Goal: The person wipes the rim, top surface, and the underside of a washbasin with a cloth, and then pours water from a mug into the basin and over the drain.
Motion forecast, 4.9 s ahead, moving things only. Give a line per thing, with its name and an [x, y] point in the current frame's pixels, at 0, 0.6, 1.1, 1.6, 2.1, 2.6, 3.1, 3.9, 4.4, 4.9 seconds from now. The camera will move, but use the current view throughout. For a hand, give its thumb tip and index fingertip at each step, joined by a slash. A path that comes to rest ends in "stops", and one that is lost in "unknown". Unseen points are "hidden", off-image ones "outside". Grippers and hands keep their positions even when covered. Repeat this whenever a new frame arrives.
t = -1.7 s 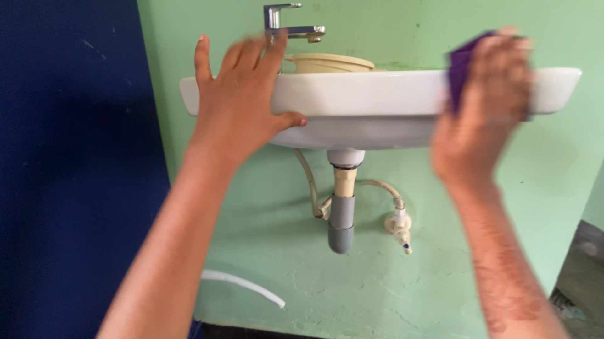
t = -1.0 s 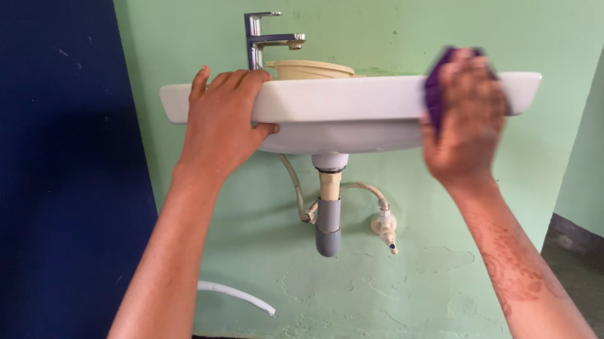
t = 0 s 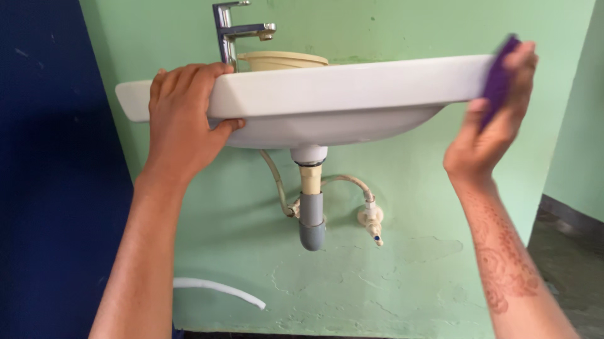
purple folded cloth: [498, 81] [322, 127] [408, 125] [392, 139] [381, 149] [427, 80] [472, 36] [445, 113] [301, 115] [322, 142]
left hand: [245, 122]/[229, 73] [225, 92]/[237, 62] [224, 98]/[234, 65] [229, 102]/[232, 66] [229, 100]/[232, 73] [247, 103]/[225, 76] [273, 110]/[224, 67] [264, 104]/[211, 58] [261, 96]/[233, 65] [253, 104]/[234, 75]
right hand: [478, 102]/[502, 69] [294, 135]/[323, 111] [382, 138]/[414, 116] [414, 93]/[394, 82] [405, 139]/[395, 127] [413, 105]/[441, 63] [477, 73]/[463, 56] [434, 116]/[437, 99] [266, 155]/[254, 130] [291, 162]/[277, 150]

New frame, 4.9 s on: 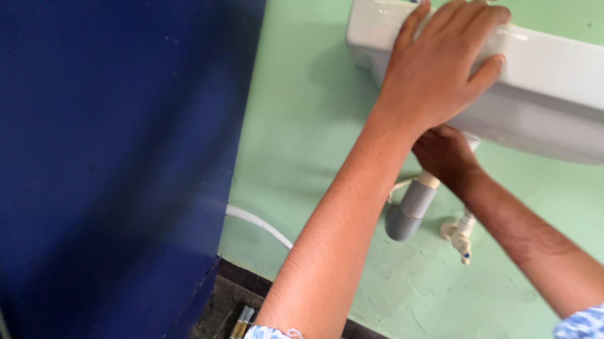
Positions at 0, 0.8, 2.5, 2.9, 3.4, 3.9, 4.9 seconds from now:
purple folded cloth: [515, 138] [561, 223] [354, 52] [351, 56] [347, 63] [339, 77] [409, 9]
left hand: [495, 59]/[500, 14] [456, 169]/[443, 133] [333, 15]/outside [352, 57]/[363, 44] [352, 70]/[357, 72] [272, 39]/[319, 60] [427, 29]/outside
right hand: [422, 142]/[412, 124] [601, 227]/[554, 202] outside outside outside outside outside

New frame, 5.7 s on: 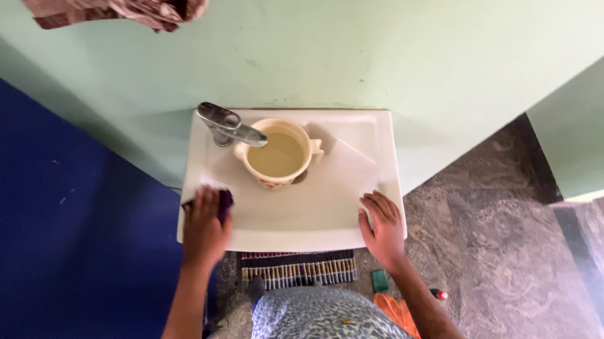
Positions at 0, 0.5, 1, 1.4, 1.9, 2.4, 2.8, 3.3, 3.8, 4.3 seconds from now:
purple folded cloth: [217, 203] [321, 236] [267, 230] [282, 231] [376, 213] [374, 130] [383, 183] [402, 262] [450, 281] [441, 287]
left hand: [229, 212]/[213, 188] [340, 263]/[329, 223] [188, 232]/[190, 225] [252, 219]/[258, 212] [335, 252]/[321, 228] [334, 256]/[317, 234] [333, 252]/[320, 231] [347, 242]/[345, 226] [462, 278]/[465, 259] [444, 280]/[441, 270]
right hand: [363, 211]/[363, 201] [328, 230]/[320, 208] [231, 267]/[227, 237] [259, 268]/[251, 250] [370, 225]/[383, 197] [367, 135]/[389, 118] [377, 190]/[399, 169] [395, 273]/[418, 247] [451, 275]/[447, 273] [465, 299]/[464, 293]

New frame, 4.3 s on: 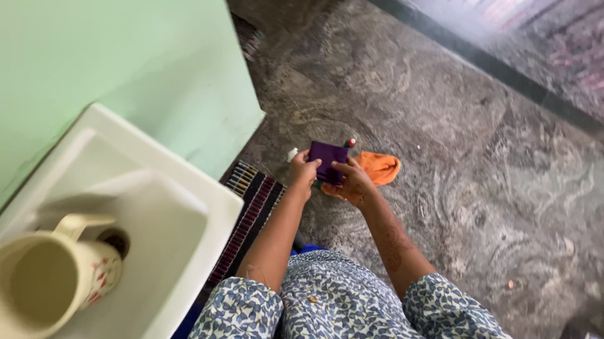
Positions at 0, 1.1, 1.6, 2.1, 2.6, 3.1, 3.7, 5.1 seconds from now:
purple folded cloth: [327, 161] hidden hidden [279, 185] stops
cream plastic mug with red flowers: [52, 281] [52, 281] [52, 281] [52, 281] [52, 281] [52, 281] [52, 281] [69, 247]
left hand: [319, 160]/[314, 152] [313, 147]/[324, 143] [64, 311]/[84, 292] [95, 282]/[97, 278] [102, 274]/[106, 269] [101, 263]/[106, 268] [102, 280]/[104, 269] [42, 312]/[36, 299]
right hand: [337, 162]/[336, 156] [346, 140]/[336, 143] [62, 240]/[54, 242] [54, 270]/[59, 275] [90, 245]/[97, 239] [26, 313]/[28, 316] [43, 271]/[41, 266] [63, 218]/[81, 200]

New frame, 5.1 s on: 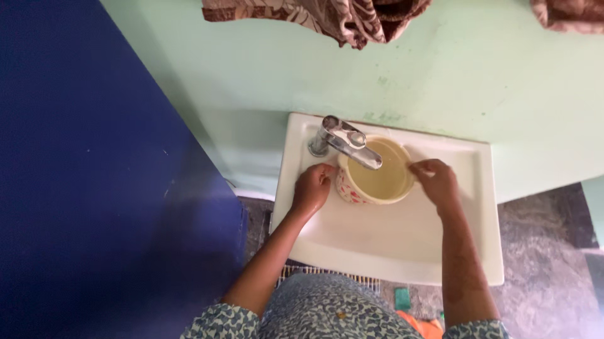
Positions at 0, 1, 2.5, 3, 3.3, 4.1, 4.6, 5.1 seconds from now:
cream plastic mug with red flowers: [377, 171] [425, 178] [426, 118] [425, 122] [428, 124] [428, 130] [437, 141] [446, 155]
left hand: [326, 177]/[331, 168] [339, 178]/[343, 173] [319, 173]/[321, 166] [320, 174]/[322, 168] [320, 173]/[322, 167] [323, 169]/[325, 162] [340, 155]/[346, 149] [346, 160]/[351, 156]
right hand: [410, 165]/[416, 165] [463, 188]/[464, 188] [500, 82]/[493, 101] [504, 92]/[498, 107] [510, 92]/[501, 110] [508, 97]/[506, 126] [520, 108]/[510, 132] [526, 130]/[510, 150]

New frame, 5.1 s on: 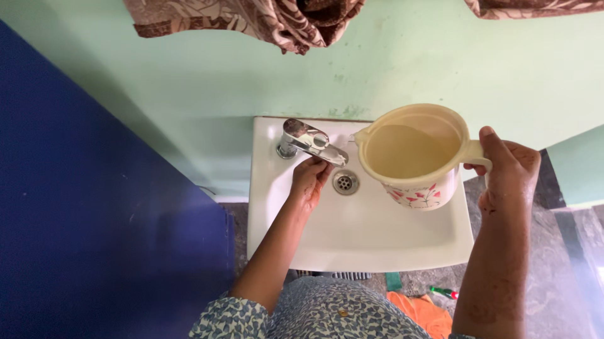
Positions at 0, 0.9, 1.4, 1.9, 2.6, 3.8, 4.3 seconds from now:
cream plastic mug with red flowers: [415, 155] [474, 170] [463, 185] [450, 187] [396, 180] [358, 203] [381, 202]
left hand: [324, 163]/[328, 158] [347, 167]/[353, 161] [360, 161]/[363, 159] [358, 193]/[360, 186] [309, 203]/[313, 194] [296, 196]/[300, 184] [309, 203]/[308, 195]
right hand: [486, 127]/[473, 146] [547, 155]/[536, 176] [530, 167]/[534, 189] [513, 166]/[514, 187] [441, 158]/[442, 171] [402, 183]/[408, 203] [431, 181]/[434, 203]

